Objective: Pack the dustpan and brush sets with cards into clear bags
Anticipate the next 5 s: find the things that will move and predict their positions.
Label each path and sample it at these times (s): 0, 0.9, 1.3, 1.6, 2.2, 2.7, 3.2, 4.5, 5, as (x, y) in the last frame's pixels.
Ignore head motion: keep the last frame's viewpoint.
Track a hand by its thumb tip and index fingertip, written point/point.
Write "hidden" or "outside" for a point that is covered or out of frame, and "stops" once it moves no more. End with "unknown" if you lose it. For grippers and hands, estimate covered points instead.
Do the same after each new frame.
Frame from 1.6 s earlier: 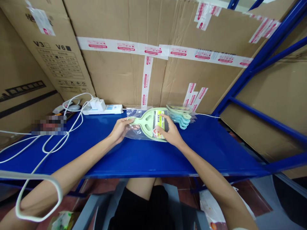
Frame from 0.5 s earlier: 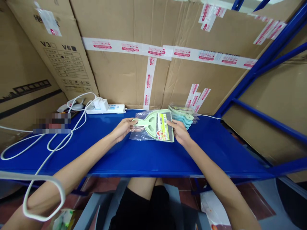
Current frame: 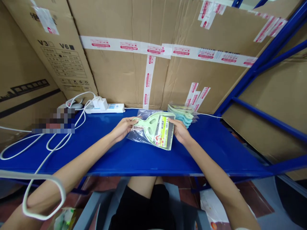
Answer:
green dustpan and brush set in clear bag: (153, 129) (153, 128) (153, 125) (151, 123) (151, 122) (151, 125) (152, 122) (192, 105) (184, 108)
left hand: (141, 121)/(143, 119) (138, 119)/(140, 120) (135, 116)/(136, 118) (131, 115)/(133, 116) (132, 115)/(133, 115) (133, 116)/(135, 117) (132, 115)/(133, 115) (137, 113)/(141, 119) (139, 114)/(142, 121)
right hand: (166, 119)/(166, 121) (169, 116)/(170, 121) (174, 113)/(174, 117) (171, 116)/(177, 113) (164, 123)/(162, 121) (159, 131)/(158, 115) (166, 119)/(170, 110) (196, 96)/(190, 95) (187, 100)/(188, 101)

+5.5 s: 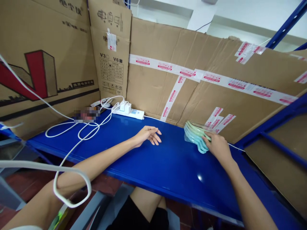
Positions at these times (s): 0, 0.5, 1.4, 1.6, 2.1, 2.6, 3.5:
right hand: (204, 136)/(204, 133) (201, 135)/(203, 130) (198, 141)/(204, 133) (198, 141)/(205, 132) (198, 142)/(205, 130) (199, 143)/(205, 130) (197, 140)/(205, 130)

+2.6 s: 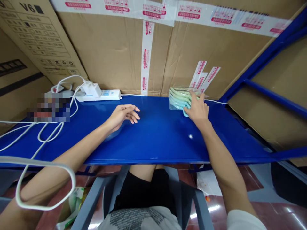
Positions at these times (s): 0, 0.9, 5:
left hand: (138, 106)/(139, 111) (137, 104)/(138, 109) (185, 201)/(194, 167)

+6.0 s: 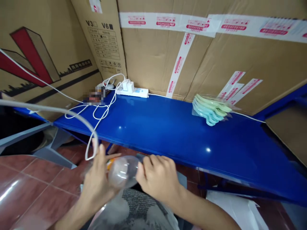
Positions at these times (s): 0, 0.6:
clear plastic bottle with orange cap: (118, 171) (133, 210)
left hand: (124, 173)/(105, 147) outside/(147, 195)
right hand: (141, 161)/(145, 170) (149, 204)/(156, 211)

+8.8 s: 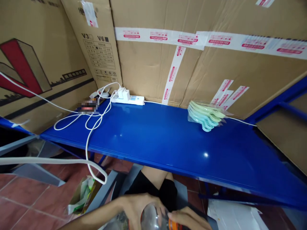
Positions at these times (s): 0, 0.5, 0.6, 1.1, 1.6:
clear plastic bottle with orange cap: (146, 220) (145, 219) (144, 218) (144, 217) (141, 214)
left hand: outside/(160, 223) outside/(160, 219) outside/(158, 218) outside/(158, 217) outside/(159, 215)

